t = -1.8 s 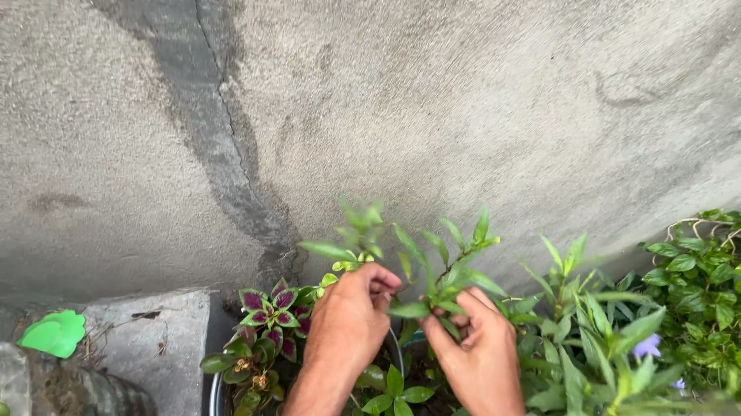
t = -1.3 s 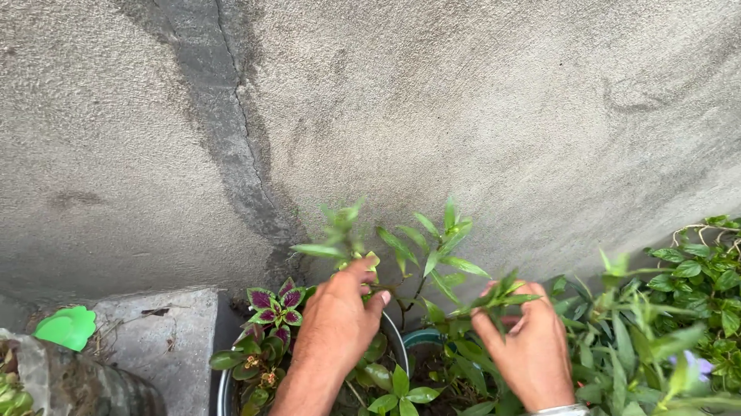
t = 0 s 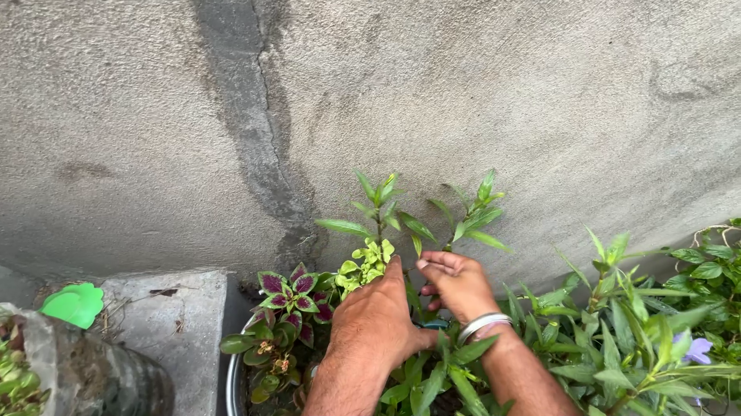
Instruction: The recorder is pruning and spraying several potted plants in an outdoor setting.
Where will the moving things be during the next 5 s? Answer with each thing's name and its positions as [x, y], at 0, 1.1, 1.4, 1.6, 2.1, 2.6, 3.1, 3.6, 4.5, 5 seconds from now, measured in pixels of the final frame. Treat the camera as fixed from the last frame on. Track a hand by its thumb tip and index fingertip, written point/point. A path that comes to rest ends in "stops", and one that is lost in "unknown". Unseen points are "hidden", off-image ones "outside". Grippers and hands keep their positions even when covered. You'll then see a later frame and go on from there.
small yellow-green leaf: [417, 245] [417, 245] [432, 265] [430, 267] [429, 269] [425, 263] [572, 319] hidden hidden hidden
left hand: [437, 348]/[386, 259] [412, 282]/[405, 283] [416, 283]/[409, 275] [417, 284]/[409, 276] [415, 284]/[405, 282] [413, 279]/[402, 275] [501, 328]/[494, 321] [431, 403]/[430, 390] [394, 285]/[389, 276] [402, 282]/[398, 273]
right hand: [420, 267]/[420, 258] [415, 290]/[417, 280] [416, 291]/[417, 282] [414, 290]/[416, 282] [417, 293]/[419, 282] [414, 296]/[418, 285] [439, 282]/[428, 279] [417, 281]/[418, 273] [435, 320]/[438, 314] outside

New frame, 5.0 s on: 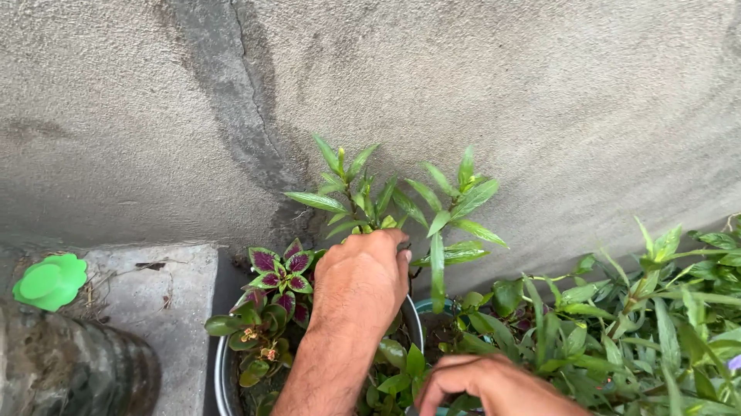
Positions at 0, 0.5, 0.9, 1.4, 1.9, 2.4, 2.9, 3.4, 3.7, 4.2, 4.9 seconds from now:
left hand: [403, 253]/[399, 243] [409, 255]/[409, 246] [448, 271]/[441, 261] [508, 311]/[445, 255] [535, 305]/[508, 267] [612, 315]/[567, 293] [623, 370]/[591, 307] [646, 330]/[588, 292] [606, 347]/[550, 326] [598, 356]/[577, 348] [600, 307]/[580, 307]
right hand: outside [455, 327]/[440, 315] outside/[416, 411] [485, 289]/[478, 284] [494, 261]/[487, 243] outside/[690, 229] [640, 311]/[596, 263] [633, 323]/[591, 273] [616, 326]/[572, 298] [611, 373]/[571, 331] [619, 305]/[598, 313]

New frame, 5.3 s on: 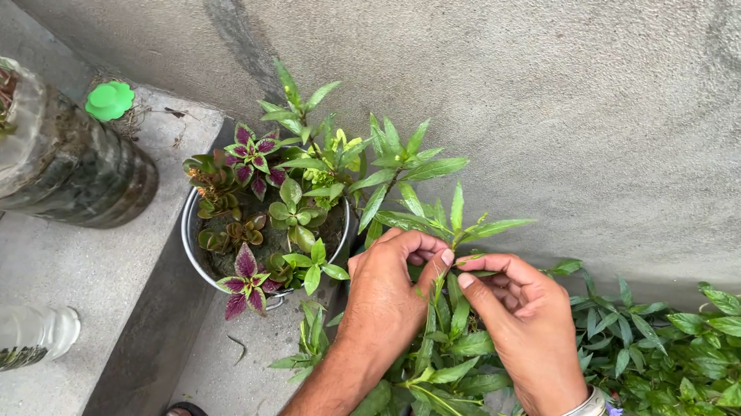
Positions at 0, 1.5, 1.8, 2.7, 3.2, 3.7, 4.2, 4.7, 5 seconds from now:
left hand: [449, 259]/[439, 254] [478, 266]/[469, 243] [474, 260]/[462, 245] [434, 226]/[424, 230] [316, 359]/[303, 327] [384, 374]/[392, 343] [324, 315]/[325, 301] [314, 307]/[304, 294] [315, 296]/[295, 285]
right hand: [463, 282]/[462, 268] [505, 253]/[503, 228] [504, 250]/[500, 246] [434, 381]/[438, 335] [418, 347]/[420, 321] [443, 364]/[480, 310] [393, 371]/[399, 334] [489, 346]/[495, 308] [455, 404]/[465, 366]

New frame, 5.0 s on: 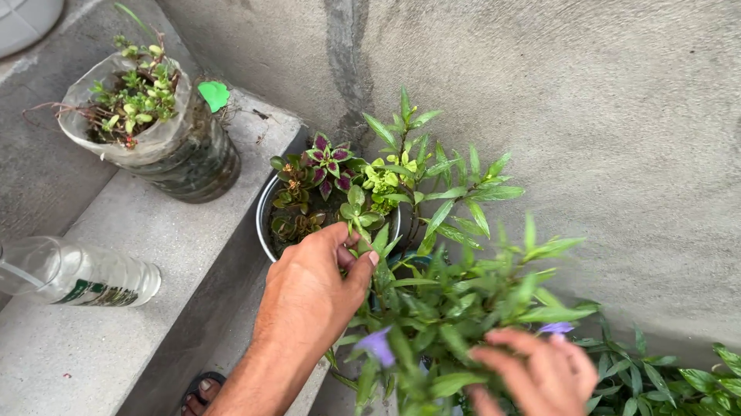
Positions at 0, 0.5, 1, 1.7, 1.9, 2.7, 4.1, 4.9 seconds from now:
left hand: [377, 257]/[358, 248] [410, 298]/[384, 224] [393, 327]/[377, 316] [403, 342]/[409, 330] [403, 337]/[405, 324] [369, 329]/[368, 316] [393, 337]/[371, 339] [414, 336]/[397, 314]
right hand: [469, 378]/[483, 346] [395, 384]/[401, 352] [407, 352]/[417, 320] [426, 342]/[433, 315] [429, 346]/[435, 318] [424, 346]/[434, 328] [479, 316]/[480, 296] [480, 334]/[484, 309]

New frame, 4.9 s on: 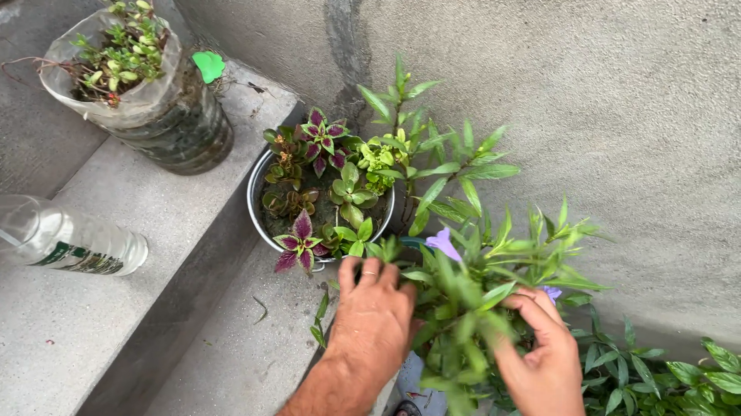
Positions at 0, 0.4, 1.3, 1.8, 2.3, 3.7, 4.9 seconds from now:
left hand: [417, 325]/[400, 302] [406, 320]/[400, 285] [414, 308]/[398, 269] [408, 300]/[390, 277] [398, 276]/[387, 265] [408, 303]/[399, 291] [290, 326]/[291, 302]
right hand: [487, 324]/[492, 299] [487, 336]/[511, 289] [422, 349]/[414, 330] [367, 410]/[350, 400] [391, 373]/[420, 338] [437, 299]/[438, 295] [425, 312]/[441, 286]

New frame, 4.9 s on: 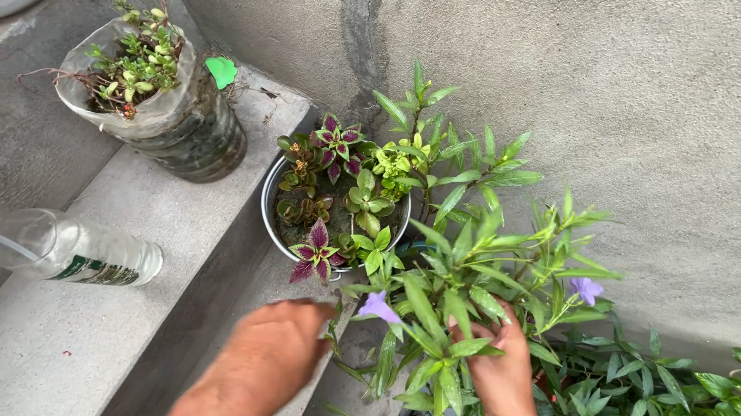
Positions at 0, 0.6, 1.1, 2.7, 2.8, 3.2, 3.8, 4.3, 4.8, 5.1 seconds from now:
clear spray bottle with yellow and blue trigger: [72, 250] [72, 250] [72, 250] [140, 251] [188, 284] outside outside outside outside outside
left hand: [315, 341]/[316, 315] [390, 396]/[409, 371] outside/[404, 391] [174, 251]/[127, 228] [234, 292]/[181, 254] outside outside [562, 359]/[529, 324] [571, 399]/[567, 342] [538, 377]/[555, 309]
right hand: [451, 324]/[467, 297] [453, 330]/[472, 295] [459, 340]/[471, 309] unknown

